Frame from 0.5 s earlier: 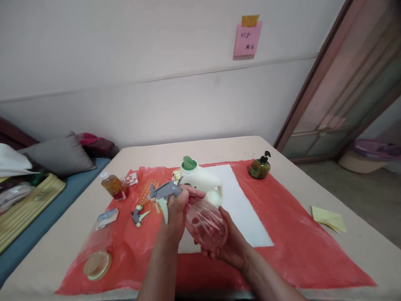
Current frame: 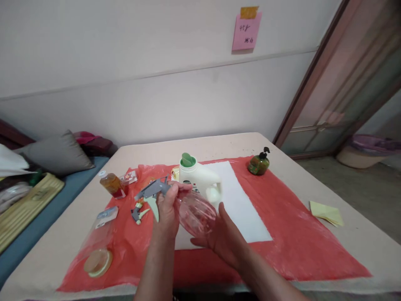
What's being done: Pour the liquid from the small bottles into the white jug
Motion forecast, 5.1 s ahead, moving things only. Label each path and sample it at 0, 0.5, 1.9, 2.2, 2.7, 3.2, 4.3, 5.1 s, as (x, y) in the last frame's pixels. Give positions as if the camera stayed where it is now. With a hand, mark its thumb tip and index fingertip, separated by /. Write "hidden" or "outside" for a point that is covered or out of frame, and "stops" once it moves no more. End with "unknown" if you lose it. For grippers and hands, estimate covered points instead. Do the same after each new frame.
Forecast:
clear pink spray bottle: (197, 215) (201, 211) (217, 163) (213, 152) (193, 140) (187, 139) (213, 202) (207, 207)
grey trigger spray head with tube: (154, 191) (150, 196) (113, 202) (115, 201) (117, 199) (117, 199) (131, 197) (163, 198)
left hand: (178, 184)/(182, 187) (170, 182)/(178, 184) (122, 186)/(140, 185) (125, 185)/(140, 185) (129, 185)/(143, 184) (130, 183)/(143, 185) (139, 183)/(157, 184) (179, 185)/(186, 185)
right hand: (218, 203)/(195, 203) (203, 231)/(213, 196) (226, 169)/(229, 151) (220, 150)/(221, 135) (189, 137)/(193, 116) (185, 139)/(188, 118) (230, 199)/(222, 188) (217, 221)/(222, 195)

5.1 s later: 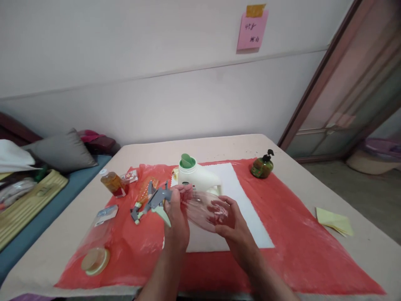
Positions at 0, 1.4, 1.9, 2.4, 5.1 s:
clear pink spray bottle: (204, 210) (172, 217) (171, 205) (169, 207) (169, 207)
dark green bottle: (261, 168) (261, 168) (261, 168) (261, 168) (183, 219)
black pump with white tube: (268, 156) (268, 156) (268, 156) (268, 156) (151, 198)
left hand: (176, 187)/(184, 187) (172, 197)/(166, 197) (168, 189)/(160, 191) (159, 200)/(157, 193) unknown
right hand: (214, 225)/(221, 198) (210, 211)/(206, 214) (218, 206)/(214, 208) (254, 191)/(252, 192) (213, 246)/(207, 210)

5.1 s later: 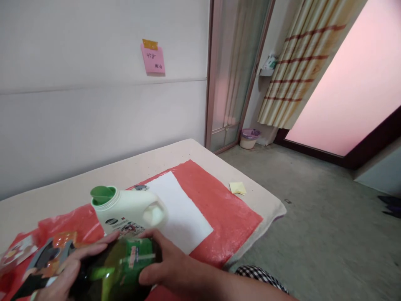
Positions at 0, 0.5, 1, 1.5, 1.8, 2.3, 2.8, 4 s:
dark green bottle: (119, 269) (116, 273) (117, 271) (148, 224) (138, 192) (113, 176) (78, 180) (138, 240)
black pump with white tube: (36, 284) (29, 279) (26, 286) outside outside outside outside hidden
right hand: (138, 288)/(136, 243) (142, 278)/(141, 234) (143, 297)/(141, 241) (160, 239)/(159, 206) (149, 200)/(147, 176) (114, 175)/(111, 153) (68, 182)/(61, 157) (142, 262)/(147, 215)

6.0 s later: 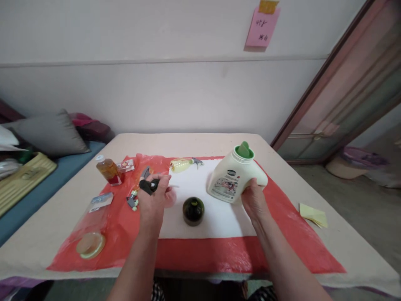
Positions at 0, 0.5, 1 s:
black pump with white tube: (150, 186) (173, 192) (183, 191)
left hand: (167, 174)/(167, 178) (187, 188)/(176, 176) (195, 192)/(187, 184)
right hand: (252, 176)/(247, 169) (248, 180)/(246, 177) (247, 185)/(250, 185)

